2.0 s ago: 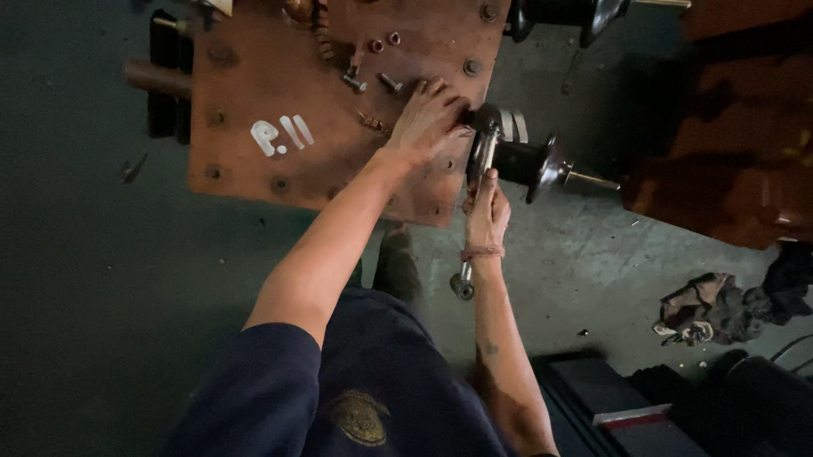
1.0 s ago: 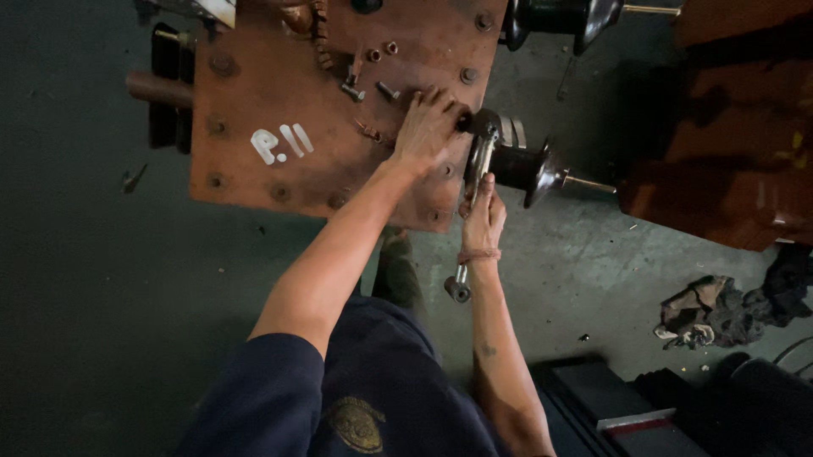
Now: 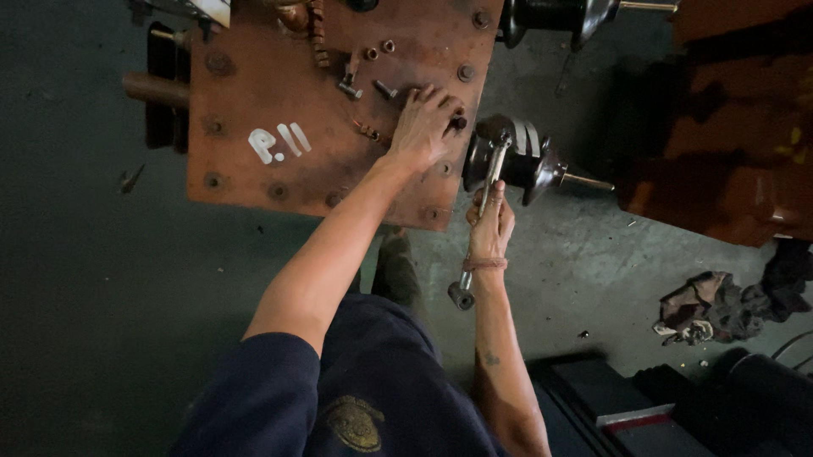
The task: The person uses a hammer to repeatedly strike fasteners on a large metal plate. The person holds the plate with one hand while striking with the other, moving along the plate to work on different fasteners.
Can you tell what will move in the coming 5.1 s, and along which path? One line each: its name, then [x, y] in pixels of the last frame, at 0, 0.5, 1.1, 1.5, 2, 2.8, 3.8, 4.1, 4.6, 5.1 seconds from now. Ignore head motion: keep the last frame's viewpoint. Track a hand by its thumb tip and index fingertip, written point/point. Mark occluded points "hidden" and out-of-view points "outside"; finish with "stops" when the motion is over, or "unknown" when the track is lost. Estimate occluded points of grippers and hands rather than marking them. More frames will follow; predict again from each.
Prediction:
steel claw hammer: [489, 193] [483, 193] [476, 184] [477, 184] [475, 184] [528, 199] [487, 189] [494, 197] [489, 196] [473, 179]
left hand: [456, 126]/[457, 109] [458, 125]/[456, 111] [451, 126]/[457, 109] [450, 124]/[457, 110] [455, 124]/[461, 102] [450, 123]/[456, 114] [448, 110]/[454, 102] [448, 118]/[452, 111] [443, 118]/[456, 105] [451, 116]/[456, 102]
right hand: [503, 185]/[477, 198] [496, 183]/[472, 197] [488, 175]/[465, 190] [489, 173]/[467, 190] [488, 173]/[466, 190] [523, 201]/[491, 218] [493, 195]/[470, 215] [507, 200]/[479, 222] [500, 200]/[473, 224] [488, 188]/[469, 215]

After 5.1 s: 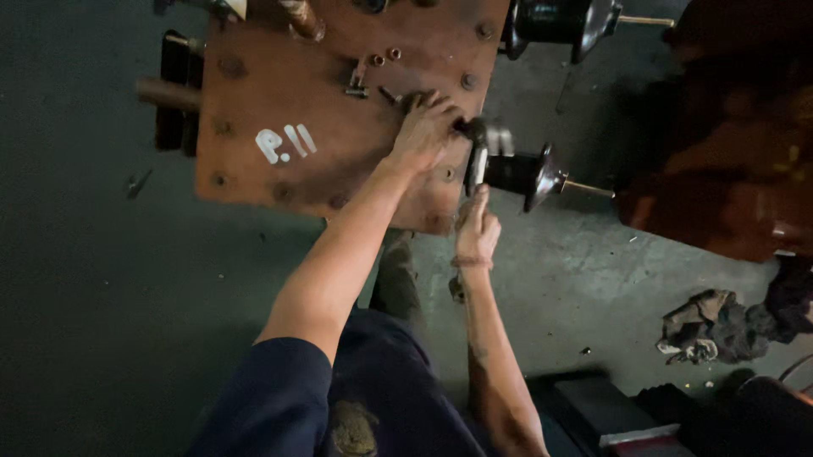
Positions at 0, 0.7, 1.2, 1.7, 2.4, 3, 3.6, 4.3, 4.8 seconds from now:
steel claw hammer: [476, 188] [484, 196] [563, 247] [516, 248] [557, 289] [596, 238] [582, 243] [534, 268] [530, 280]
left hand: [456, 127]/[460, 113] [448, 129]/[460, 116] [421, 156]/[421, 138] [454, 214]/[467, 200] [460, 121]/[456, 120] [465, 133]/[467, 126] [381, 141]/[383, 112] [423, 46]/[419, 33] outside
right hand: [491, 197]/[471, 224] [487, 204]/[467, 226] [559, 256]/[530, 243] [530, 251]/[503, 273] [569, 289]/[541, 305] [604, 237]/[582, 261] [593, 240]/[570, 265] [545, 272]/[521, 292] [539, 283]/[519, 307]

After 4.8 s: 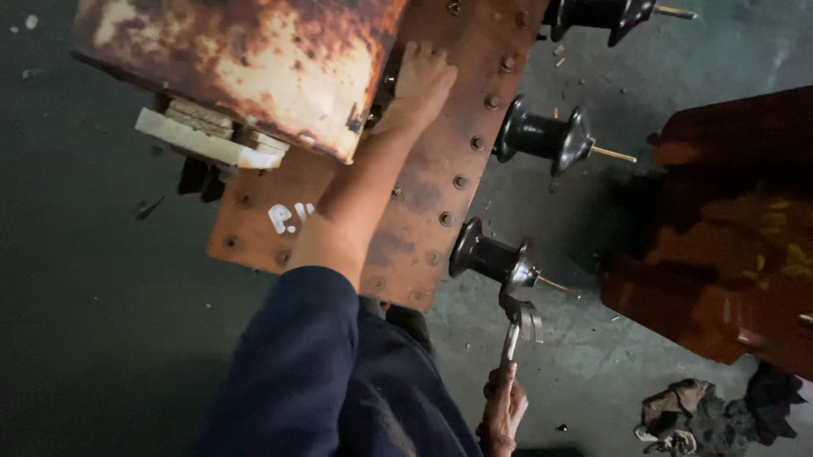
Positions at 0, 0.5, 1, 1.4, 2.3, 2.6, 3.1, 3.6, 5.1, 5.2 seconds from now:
steel claw hammer: [506, 361] [502, 362] [501, 359] [502, 365] [523, 378] [523, 380] [523, 376] [503, 342] [499, 292] [485, 302]
dark hex bolt: hidden hidden hidden [401, 163] [422, 227] [427, 245] [430, 242] [434, 250] [431, 241] [431, 242]
left hand: [439, 81]/[444, 71] [409, 64]/[421, 53] [416, 51]/[431, 13] [418, 165]/[413, 148] [432, 236]/[429, 229] [429, 234]/[424, 226] [437, 235]/[422, 217] [439, 242]/[431, 231] [434, 234]/[429, 230] [431, 233]/[427, 228]
right hand: [514, 365]/[493, 386] [508, 366]/[486, 384] [508, 365]/[488, 387] [512, 370]/[491, 387] [529, 378]/[519, 402] [530, 381]/[520, 402] [529, 379]/[521, 401] [510, 339]/[502, 363] [497, 299]/[487, 319] [494, 302]/[483, 318]

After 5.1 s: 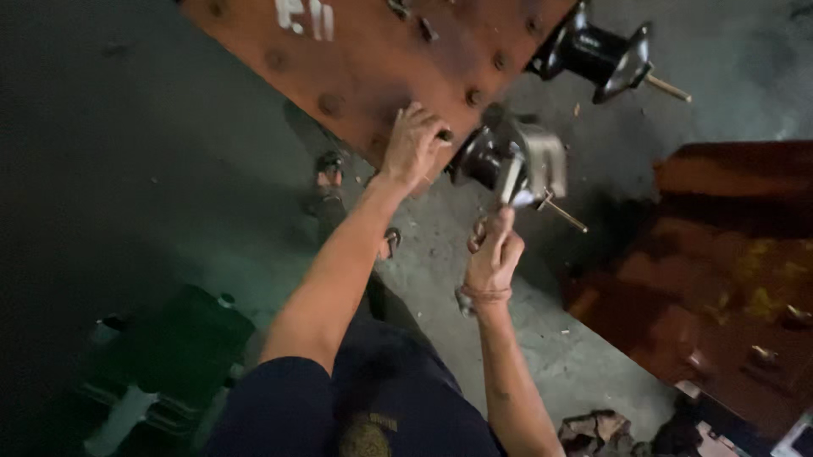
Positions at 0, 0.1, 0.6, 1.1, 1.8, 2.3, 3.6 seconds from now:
steel claw hammer: [502, 206] [485, 211] [491, 189] [482, 197] [496, 220] [521, 253] [425, 194]
left hand: [445, 142]/[442, 134] [442, 139]/[440, 131] [447, 139]/[443, 132] [446, 142]/[446, 126] [389, 180]/[385, 169] [414, 157]/[438, 134] [426, 49]/[431, 42]
right hand: [499, 210]/[478, 237] [497, 209]/[474, 232] [490, 196]/[467, 223] [482, 201]/[481, 204] [481, 195]/[475, 234] [531, 252]/[506, 277] [418, 198]/[427, 209]

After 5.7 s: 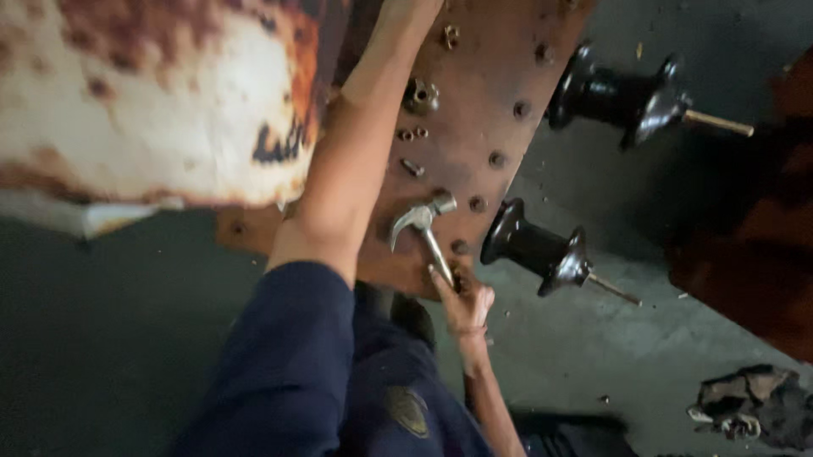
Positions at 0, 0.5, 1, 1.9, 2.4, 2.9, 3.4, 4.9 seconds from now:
steel claw hammer: [441, 263] [566, 366] [536, 391] [513, 380] [512, 381] [511, 378] [518, 382] [533, 375]
steel hex bolt: hidden [387, 278] [413, 279] [452, 280] [448, 277] [449, 278] [441, 287] [441, 287]
right hand: [436, 275]/[453, 277] [547, 356]/[545, 379] [520, 384]/[524, 403] [499, 380]/[509, 400] [492, 381]/[504, 394] [492, 377]/[504, 391] [536, 388]/[509, 387] [546, 370]/[524, 387]

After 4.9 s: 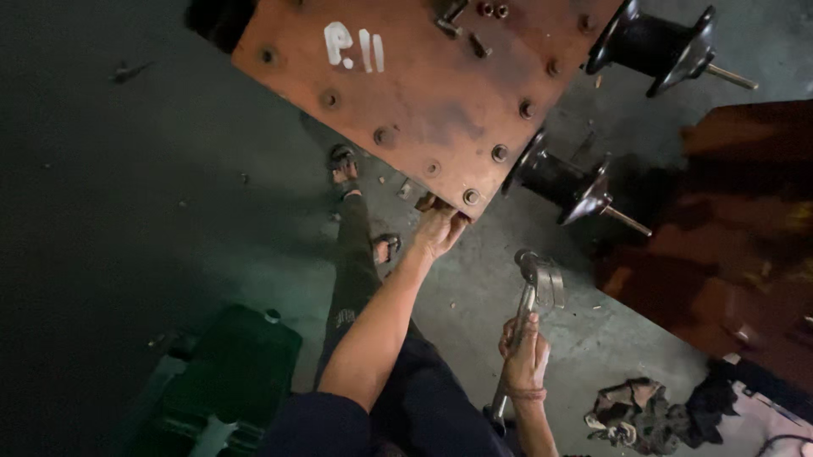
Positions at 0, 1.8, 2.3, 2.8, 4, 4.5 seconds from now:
steel claw hammer: [520, 321] [445, 194] [448, 193] [490, 259] [494, 331] [489, 324]
rusty hex bolt: hidden hidden hidden [381, 166] [429, 166] [430, 164]
left hand: [463, 193]/[459, 184] [479, 20]/outside outside [394, 167]/[398, 161] [431, 173]/[428, 163] [433, 175]/[428, 157]
right hand: [536, 314]/[507, 336] [436, 188]/[449, 198] [435, 184]/[448, 195] [469, 249]/[481, 269] [476, 320]/[487, 343] [470, 316]/[480, 333]

